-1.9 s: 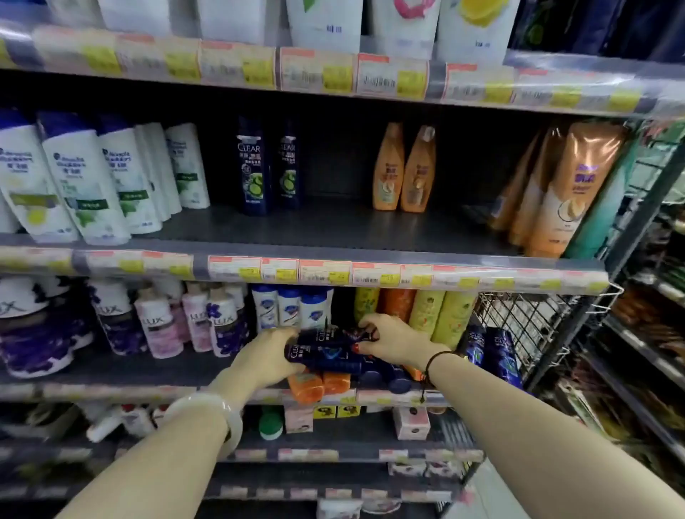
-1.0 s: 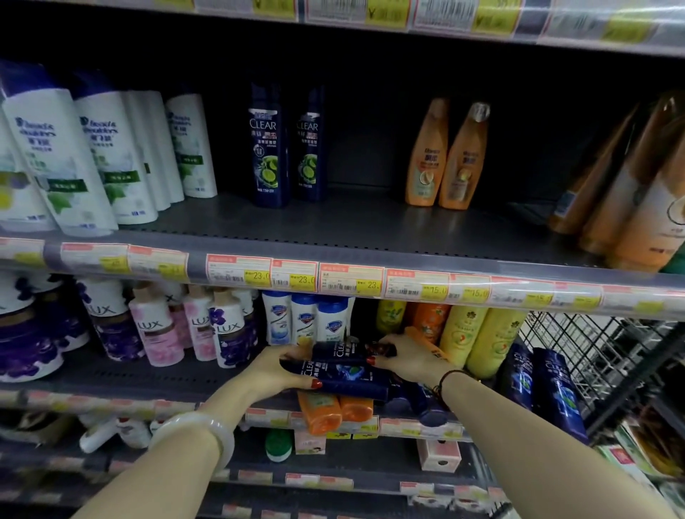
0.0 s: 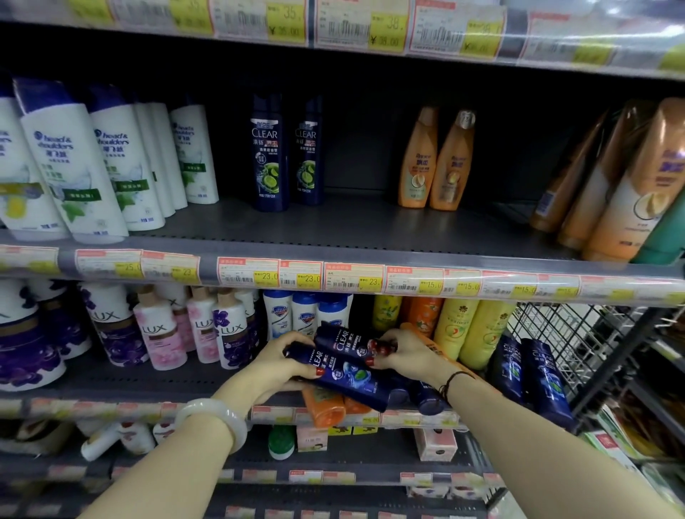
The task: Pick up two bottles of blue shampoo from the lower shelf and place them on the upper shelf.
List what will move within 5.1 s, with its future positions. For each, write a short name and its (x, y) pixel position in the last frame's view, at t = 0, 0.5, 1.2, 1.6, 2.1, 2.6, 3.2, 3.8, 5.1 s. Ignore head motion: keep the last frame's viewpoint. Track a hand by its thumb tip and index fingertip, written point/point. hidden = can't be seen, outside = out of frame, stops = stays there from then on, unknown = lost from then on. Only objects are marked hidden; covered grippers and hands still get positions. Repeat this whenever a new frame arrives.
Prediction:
dark blue Clear shampoo bottle with blue graphic: (337, 376) (336, 392) (345, 374) (342, 254) (310, 171) (278, 164) (282, 178) (273, 172) (272, 162)
dark blue Clear shampoo bottle with red graphic: (359, 348) (372, 375) (407, 369) (412, 241) (376, 167) (336, 165) (331, 177) (319, 173) (314, 164)
left hand: (317, 378)/(320, 349) (320, 386)/(318, 335) (332, 357)/(343, 304) (334, 230)/(352, 176) (304, 150)/(328, 90) (278, 147)/(295, 88) (285, 196)/(290, 158) (274, 205)/(271, 164) (296, 229)/(294, 205)
right hand: (370, 364)/(376, 344) (378, 390)/(382, 369) (400, 398)/(397, 359) (398, 284)/(403, 238) (353, 215)/(363, 158) (314, 197)/(332, 150) (312, 211)/(327, 174) (311, 210)/(331, 177) (347, 226)/(349, 209)

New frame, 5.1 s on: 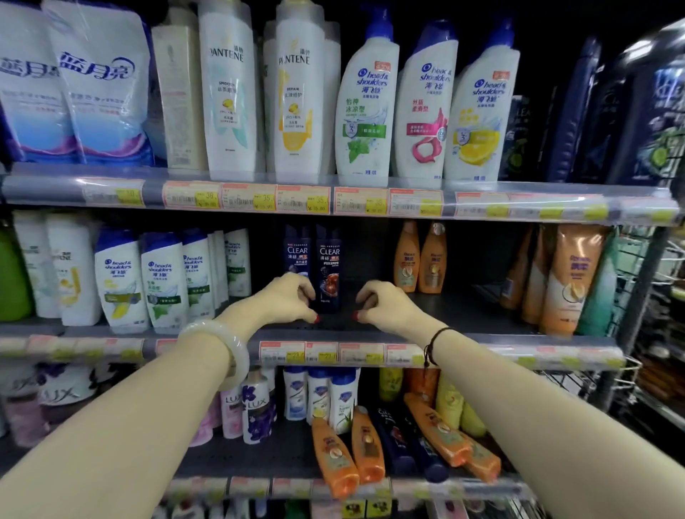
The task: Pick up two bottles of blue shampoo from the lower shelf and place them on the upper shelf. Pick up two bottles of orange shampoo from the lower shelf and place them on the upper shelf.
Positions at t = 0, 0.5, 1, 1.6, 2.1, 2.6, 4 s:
orange Rejoice shampoo bottle: (334, 457) (334, 457) (334, 457) (332, 462) (327, 468) (327, 470) (334, 467)
left hand: (319, 320)/(316, 301) (339, 382)/(338, 360) (335, 450)/(333, 434) (339, 457)/(336, 444) (336, 454)/(325, 433) (336, 458)/(317, 430) (343, 473)/(338, 444)
right hand: (356, 316)/(356, 302) (386, 384)/(385, 365) (388, 448)/(386, 428) (373, 452)/(374, 443) (369, 440)/(378, 428) (358, 448)/(374, 438) (365, 472)/(372, 443)

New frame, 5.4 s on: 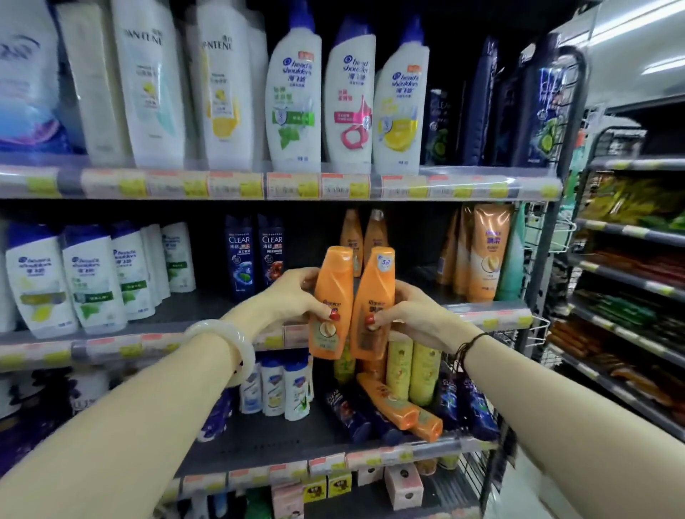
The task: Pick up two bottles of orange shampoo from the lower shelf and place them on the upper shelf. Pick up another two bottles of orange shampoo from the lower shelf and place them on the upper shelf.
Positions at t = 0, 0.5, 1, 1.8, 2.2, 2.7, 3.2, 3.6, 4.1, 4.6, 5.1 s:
orange Rejoice shampoo bottle: (332, 303) (359, 261) (363, 259) (359, 253) stops
orange Rejoice shampoo bottle with silver sticker: (374, 304) (397, 261) (395, 257) (389, 251) stops
left hand: (334, 318)/(338, 282) (361, 274)/(361, 242) (368, 265)/(355, 241) (363, 261)/(354, 239) (363, 261)/(354, 248) (366, 283)/(358, 267) (385, 319)/(382, 299) (401, 367)/(404, 355) (363, 417)/(362, 400) (382, 415)/(372, 401) (399, 402)/(381, 395)
right hand: (372, 328)/(364, 295) (393, 281)/(393, 250) (391, 273)/(393, 252) (383, 264)/(385, 244) (386, 269)/(388, 259) (399, 279)/(397, 270) (414, 320)/(411, 307) (432, 372)/(430, 356) (413, 400)/(411, 393) (412, 400)/(405, 392) (421, 405)/(415, 407)

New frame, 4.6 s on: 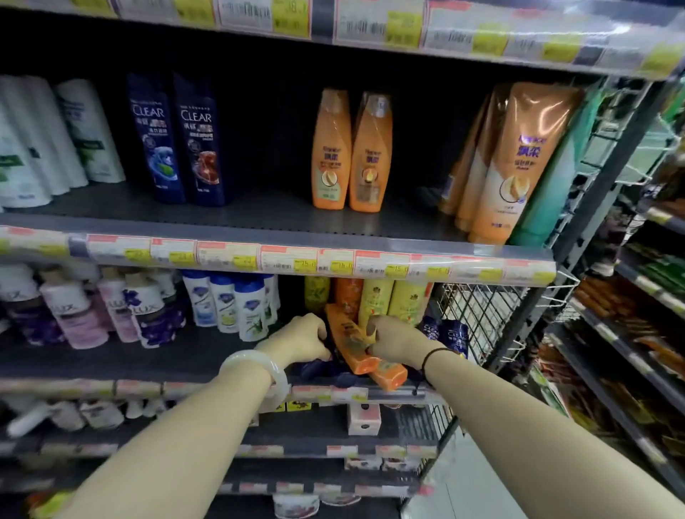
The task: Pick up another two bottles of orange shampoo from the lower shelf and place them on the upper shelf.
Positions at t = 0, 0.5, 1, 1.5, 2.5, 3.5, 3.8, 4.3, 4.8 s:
orange Rejoice shampoo bottle: (350, 339) (351, 340) (350, 340) (347, 343) (345, 341) (341, 330) (341, 331) (335, 351) (321, 363)
orange Rejoice shampoo bottle: (383, 369) (383, 369) (385, 369) (381, 363) (378, 360) (378, 357) (378, 357) (376, 372) (362, 381)
left hand: (333, 359)/(327, 340) (361, 345)/(344, 333) (361, 345)/(337, 329) (355, 350)/(331, 339) (358, 350)/(332, 334) (353, 346)/(338, 334) (350, 350)/(342, 333) (343, 375)/(337, 350) (325, 394)/(321, 357)
right hand: (374, 347)/(370, 335) (388, 351)/(382, 351) (380, 354)/(378, 343) (382, 353)/(383, 344) (375, 352)/(377, 354) (374, 352)/(380, 351) (378, 357)/(380, 353) (376, 373)/(373, 368) (361, 393)/(355, 388)

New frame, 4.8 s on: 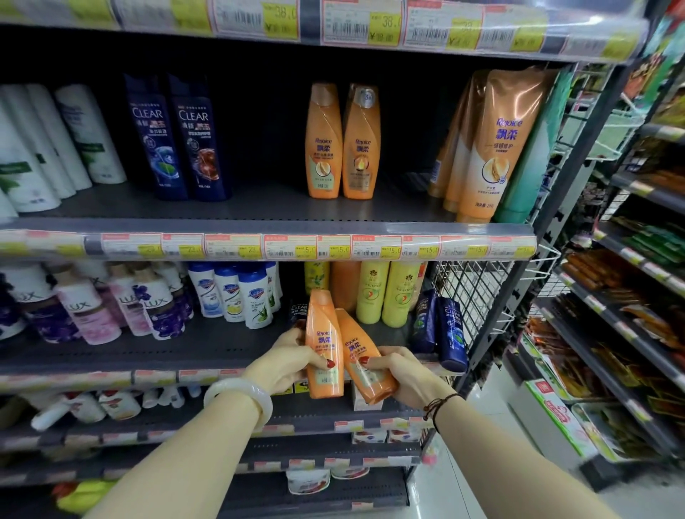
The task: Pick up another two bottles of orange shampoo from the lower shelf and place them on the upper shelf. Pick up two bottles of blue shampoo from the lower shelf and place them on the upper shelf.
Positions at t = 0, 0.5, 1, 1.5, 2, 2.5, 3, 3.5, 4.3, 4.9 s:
orange Rejoice shampoo bottle: (324, 344) (308, 338) (301, 319) (318, 221) (326, 150) (323, 157) (326, 153) (325, 151) stops
orange Rejoice shampoo bottle: (363, 356) (346, 346) (341, 322) (368, 232) (379, 160) (367, 159) (368, 155) stops
left hand: (330, 369)/(324, 338) (313, 364)/(313, 323) (303, 346)/(307, 295) (318, 256)/(326, 200) (330, 183)/(329, 131) (327, 185)/(316, 140) (330, 178)/(319, 145) (320, 191)/(306, 172) (302, 241)/(307, 228) (293, 324)/(295, 305)
right hand: (363, 368)/(357, 363) (343, 370)/(341, 337) (337, 348)/(340, 301) (362, 260)/(362, 214) (372, 190)/(375, 153) (361, 180)/(373, 152) (364, 174)/(374, 150) (370, 183)/(390, 168) (347, 273)/(348, 260) (341, 339)/(346, 320)

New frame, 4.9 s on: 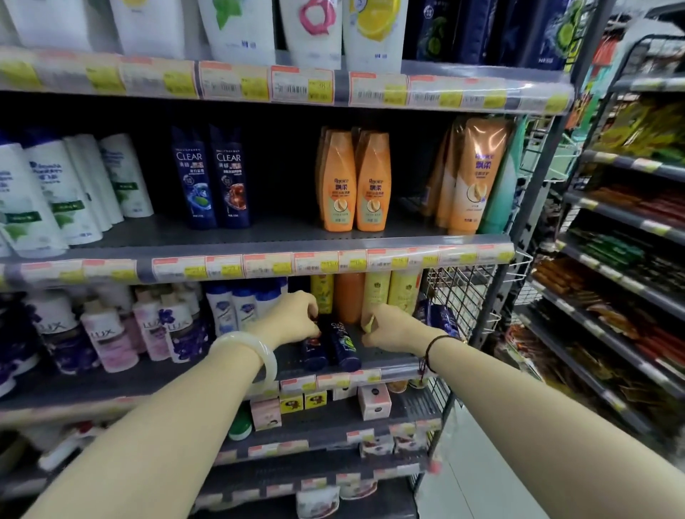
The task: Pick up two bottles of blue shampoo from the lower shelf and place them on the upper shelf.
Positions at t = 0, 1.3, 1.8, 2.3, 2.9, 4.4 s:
dark blue Clear shampoo bottle with red graphic: (312, 349) (314, 345) (314, 347) (317, 346) (318, 341) (278, 293)
dark blue Clear shampoo bottle with lime graphic: (344, 345) (340, 345) (340, 348) (343, 344) (344, 339) (320, 294)
left hand: (319, 331)/(318, 315) (321, 340)/(306, 328) (322, 345)/(305, 324) (322, 353)/(309, 325) (321, 358)/(319, 337) (280, 318)/(280, 272)
right hand: (362, 341)/(363, 325) (336, 339)/(337, 338) (333, 344)/(337, 340) (336, 344)/(339, 326) (338, 346)/(339, 332) (314, 316)/(308, 273)

